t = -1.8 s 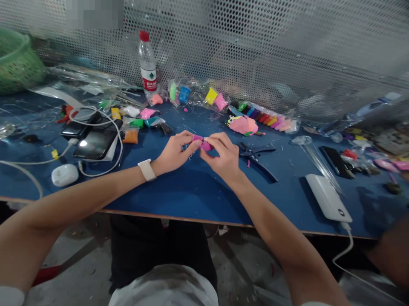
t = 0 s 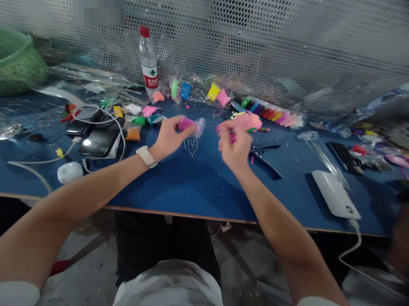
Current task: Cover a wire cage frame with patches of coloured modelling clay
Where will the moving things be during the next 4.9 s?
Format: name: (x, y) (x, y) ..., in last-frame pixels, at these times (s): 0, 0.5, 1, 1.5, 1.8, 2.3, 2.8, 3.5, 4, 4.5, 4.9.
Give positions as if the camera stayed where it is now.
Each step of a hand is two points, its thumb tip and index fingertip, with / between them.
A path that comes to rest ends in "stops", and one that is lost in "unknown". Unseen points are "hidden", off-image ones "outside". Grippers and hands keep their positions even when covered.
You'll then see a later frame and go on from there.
plastic bag of magenta clay: (190, 126) (183, 122) hidden hidden hidden hidden hidden hidden hidden hidden (171, 131)
lump of magenta clay: (231, 135) (226, 149) (218, 148) (211, 148) (213, 148) (212, 148) (211, 148) (212, 147) (212, 147) (212, 147) (214, 150)
left hand: (195, 125)/(188, 130) (182, 124)/(185, 118) (179, 133)/(190, 129) (194, 149)/(196, 138) (196, 150)/(199, 139) (195, 149)/(197, 139) (193, 148)/(196, 138) (193, 148)/(195, 138) (193, 148)/(194, 139) (193, 152)/(194, 140) (184, 137)/(194, 135)
right hand: (228, 125)/(222, 128) (233, 120)/(228, 147) (216, 127)/(209, 145) (196, 146)/(195, 148) (197, 148)/(198, 149) (196, 148)/(197, 140) (194, 151)/(195, 140) (194, 151)/(196, 141) (194, 152)/(196, 142) (194, 152)/(196, 141) (195, 153)/(196, 138)

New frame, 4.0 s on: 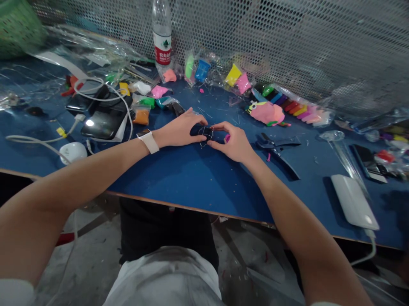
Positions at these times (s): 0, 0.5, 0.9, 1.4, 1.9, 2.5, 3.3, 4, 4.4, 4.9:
lump of magenta clay: (228, 138) (227, 138) (230, 142) (244, 145) (240, 143) (245, 143) (241, 146) (238, 144) (245, 142) (245, 144)
small wire cage frame: (206, 136) (205, 136) (208, 136) (210, 140) (216, 140) (219, 141) (217, 141) (216, 144) (218, 145) (215, 149)
left hand: (206, 138)/(207, 128) (206, 142)/(207, 129) (198, 125)/(209, 122) (211, 127)/(210, 133) (213, 133)/(215, 137) (228, 138)/(217, 138) (216, 137)/(215, 140) (214, 137)/(216, 141) (222, 135)/(220, 139) (221, 137)/(219, 138)
right hand: (207, 142)/(210, 131) (207, 142)/(210, 130) (209, 144)/(212, 126) (222, 148)/(220, 131) (216, 135)/(218, 143) (222, 133)/(222, 142) (217, 138)/(219, 146) (219, 139)/(220, 147) (224, 132)/(224, 138) (220, 135)/(222, 144)

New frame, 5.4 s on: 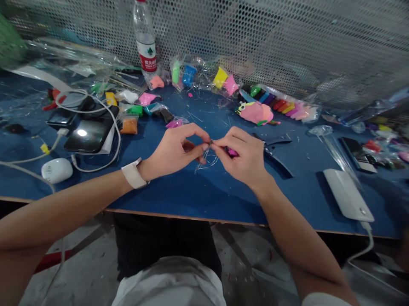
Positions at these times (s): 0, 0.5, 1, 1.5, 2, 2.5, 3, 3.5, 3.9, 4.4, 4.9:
lump of magenta clay: (233, 152) (235, 147) (240, 147) (240, 149) (241, 149) (237, 157) (234, 157) (233, 155) (233, 154) (235, 151) (236, 151)
small wire cage frame: (208, 157) (208, 157) (210, 159) (210, 162) (210, 160) (209, 157) (207, 161) (205, 160) (204, 160) (205, 153) (206, 148)
left hand: (209, 147)/(208, 145) (208, 146)/(208, 144) (213, 148)/(209, 146) (219, 151)/(211, 149) (210, 149)/(209, 148) (208, 150)/(209, 151) (208, 151)/(207, 154) (208, 151)/(207, 154) (206, 152)/(206, 156) (206, 147)/(206, 150) (204, 145)/(208, 145)
right hand: (214, 143)/(213, 152) (211, 143)/(213, 149) (209, 144)/(215, 150) (209, 150)/(217, 155) (205, 149)/(217, 151) (206, 154)/(214, 153) (205, 155)/(213, 158) (200, 155)/(212, 157) (200, 155)/(212, 158) (203, 149)/(211, 152) (207, 145)/(212, 146)

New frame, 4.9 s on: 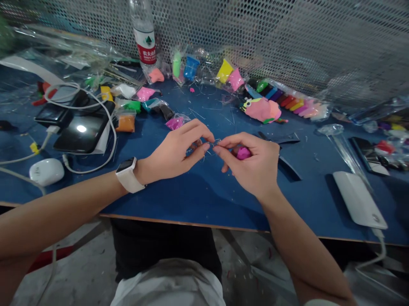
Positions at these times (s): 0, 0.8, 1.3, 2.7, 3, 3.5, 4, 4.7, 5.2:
lump of magenta clay: (243, 153) (242, 155) (243, 158) (236, 164) (236, 160) (238, 153) (236, 154) (237, 152) (238, 151)
small wire cage frame: (208, 150) (210, 150) (212, 155) (204, 163) (205, 162) (207, 158) (206, 161) (205, 159) (210, 168)
left hand: (207, 145)/(211, 146) (202, 147)/(211, 152) (206, 149)/(215, 151) (208, 151)/(209, 154) (205, 149)/(207, 154) (209, 144)/(210, 148) (217, 146)/(212, 150) (211, 142)/(208, 148) (205, 149)/(207, 149)
right hand: (210, 146)/(216, 147) (207, 153)/(209, 147) (205, 152)/(211, 153) (213, 154)/(212, 155) (213, 149)/(211, 155) (213, 147)/(212, 149) (214, 147)/(213, 148) (209, 146)/(210, 146) (210, 147)/(212, 153)

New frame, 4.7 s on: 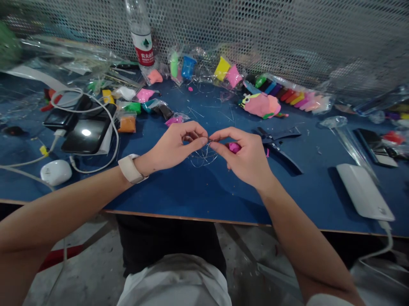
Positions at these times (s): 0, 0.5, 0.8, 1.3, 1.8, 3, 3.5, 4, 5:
lump of magenta clay: (234, 147) (234, 146) (228, 149) (229, 153) (233, 155) (241, 138) (243, 122) (248, 120) (249, 123)
small wire cage frame: (204, 156) (209, 163) (209, 166) (207, 173) (203, 173) (210, 142) (219, 130) (225, 125) (228, 132)
left hand: (209, 139)/(207, 144) (203, 146)/(205, 146) (202, 150)/(202, 150) (202, 152)/(201, 154) (199, 151)/(206, 153) unknown
right hand: (207, 142)/(208, 142) (207, 143)/(210, 150) (204, 143)/(206, 151) (205, 148)/(206, 148) (205, 150)/(210, 151) (221, 128)/(215, 129) (229, 117)/(227, 120) (234, 115)/(232, 115) (233, 118)/(227, 116)

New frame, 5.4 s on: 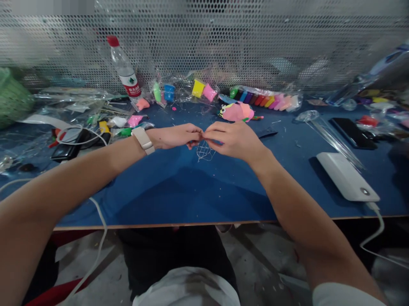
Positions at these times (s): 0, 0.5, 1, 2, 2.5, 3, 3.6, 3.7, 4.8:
small wire cage frame: (205, 150) (203, 158) (204, 159) (201, 158) (200, 158) (198, 157) (200, 152) (200, 152) (203, 155)
left hand: (202, 142)/(200, 146) (203, 152)/(202, 154) (203, 148)/(201, 154) (201, 147)/(202, 152) (201, 146)/(201, 153) (198, 145)/(201, 149) (197, 142)/(198, 145) stops
right hand: (207, 138)/(203, 140) (207, 148)/(208, 149) (208, 148)/(213, 149) (209, 146)/(212, 150) (207, 147)/(211, 150) (206, 146)/(210, 150) (208, 141)/(208, 145) (207, 140)/(208, 144) (209, 139)/(202, 145)

